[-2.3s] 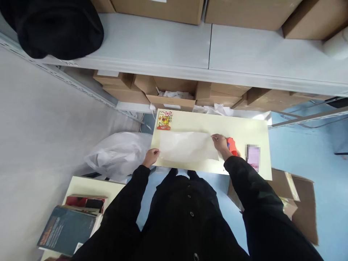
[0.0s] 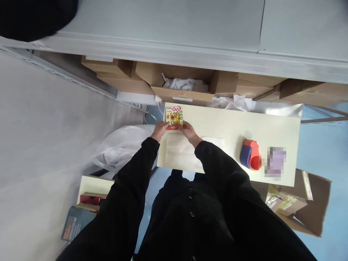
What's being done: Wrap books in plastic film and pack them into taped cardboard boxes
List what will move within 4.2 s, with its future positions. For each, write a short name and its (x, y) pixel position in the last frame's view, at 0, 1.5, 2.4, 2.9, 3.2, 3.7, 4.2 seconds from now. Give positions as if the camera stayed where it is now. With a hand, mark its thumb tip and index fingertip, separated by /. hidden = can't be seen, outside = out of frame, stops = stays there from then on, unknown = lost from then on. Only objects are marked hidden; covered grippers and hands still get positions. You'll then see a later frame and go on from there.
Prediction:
translucent plastic film sheet: (188, 152) (188, 152) (191, 151) (192, 152) (193, 151) (197, 151) (197, 150)
small colorful book: (174, 118) (213, 156) (212, 156) (213, 157) (214, 157) (219, 157) (209, 154)
left hand: (170, 123)/(170, 124) (207, 173)/(206, 164) (206, 177)/(208, 164) (205, 177)/(207, 164) (206, 178)/(209, 165) (215, 166)/(216, 159) (202, 161)/(201, 152)
right hand: (177, 127)/(179, 123) (219, 163)/(218, 160) (218, 161)/(219, 154) (220, 163)/(220, 159) (221, 164)/(221, 160) (219, 164)/(219, 160) (209, 169)/(207, 158)

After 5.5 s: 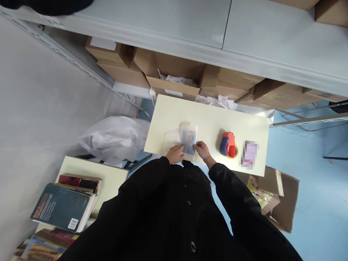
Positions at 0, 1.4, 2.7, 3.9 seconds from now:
translucent plastic film sheet: (182, 141) (172, 136) (171, 137) (164, 106)
small colorful book: (188, 141) (170, 134) (167, 132) (160, 102)
left hand: (183, 155)/(185, 147) (158, 139)/(161, 141) (165, 142)/(165, 138) (157, 116)/(156, 110)
right hand: (195, 146)/(196, 146) (166, 144)/(168, 142) (177, 145)/(178, 141) unknown

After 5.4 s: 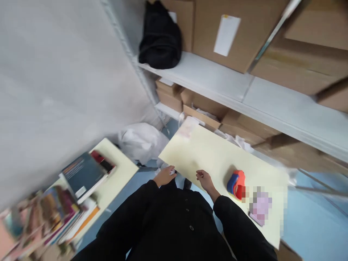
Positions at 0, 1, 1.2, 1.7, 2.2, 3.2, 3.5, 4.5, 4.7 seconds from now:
left hand: (175, 176)/(175, 169) (86, 248)/(89, 237) outside/(67, 260) outside outside outside outside outside outside
right hand: (198, 175)/(196, 174) (106, 218)/(111, 212) (82, 246)/(85, 242) outside unknown

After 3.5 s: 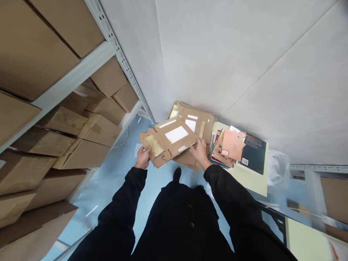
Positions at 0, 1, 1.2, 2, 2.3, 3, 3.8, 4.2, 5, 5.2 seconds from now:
small cardboard box with white labels: (170, 140) (167, 134) (175, 137) (289, 239) outside outside outside outside outside outside
left hand: (152, 147)/(149, 145) (143, 140)/(140, 135) (151, 140)/(148, 135) (261, 179)/(255, 168) (328, 248)/(324, 225) outside outside outside outside outside
right hand: (191, 146)/(196, 137) (196, 127)/(196, 120) (207, 130)/(205, 124) outside outside outside outside outside outside outside

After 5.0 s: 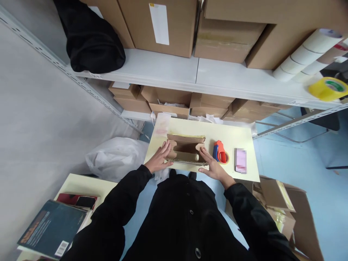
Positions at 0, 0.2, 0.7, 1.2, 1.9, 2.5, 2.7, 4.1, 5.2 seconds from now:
small cardboard box with white labels: (185, 150) (186, 151) (185, 150) (185, 151) (184, 153) (189, 149) (189, 148) (188, 151) (187, 158)
orange and blue tape dispenser: (220, 152) (220, 152) (220, 152) (220, 152) (220, 152) (220, 152) (220, 152) (220, 150) (193, 147)
left hand: (174, 164)/(172, 144) (171, 156)/(173, 145) (169, 153)/(169, 141) (169, 153)/(168, 140) (168, 153)/(167, 140) (173, 149)/(172, 137) (173, 148)/(172, 136) (179, 162)/(182, 149) (183, 166)/(184, 153)
right hand: (199, 170)/(200, 151) (204, 160)/(201, 152) (198, 154)/(208, 134) (206, 153)/(208, 137) (202, 156)/(198, 151) (203, 150)/(204, 147) (204, 149)/(204, 146) (214, 155)/(215, 150) (194, 140)/(195, 145)

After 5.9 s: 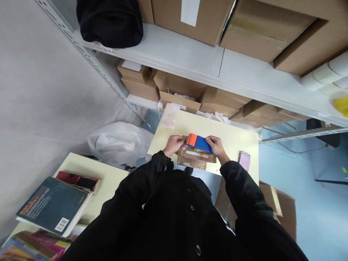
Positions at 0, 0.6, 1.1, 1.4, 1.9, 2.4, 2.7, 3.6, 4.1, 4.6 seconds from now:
small cardboard box with white labels: (195, 156) (195, 156) (195, 156) (195, 156) (195, 156) (195, 156) (195, 156) (202, 155) (208, 156) (209, 150)
orange and blue tape dispenser: (200, 144) (196, 145) (196, 144) (202, 141) (212, 144) (208, 146) (206, 148) (207, 147) (207, 147) (233, 152)
left hand: (187, 139)/(185, 142) (181, 142)/(181, 145) (179, 141)/(177, 144) (183, 138)/(181, 141) (179, 139)/(176, 142) (179, 143)/(179, 147) (180, 146)/(182, 148) (189, 157)/(187, 138) stops
right hand: (205, 138)/(205, 143) (200, 140)/(204, 146) (200, 138)/(205, 144) (205, 134)/(211, 141) (216, 137)/(222, 145) (210, 140)/(216, 147) (209, 141)/(214, 149) (210, 141)/(214, 149) (207, 142)/(211, 148) (233, 145)/(240, 153)

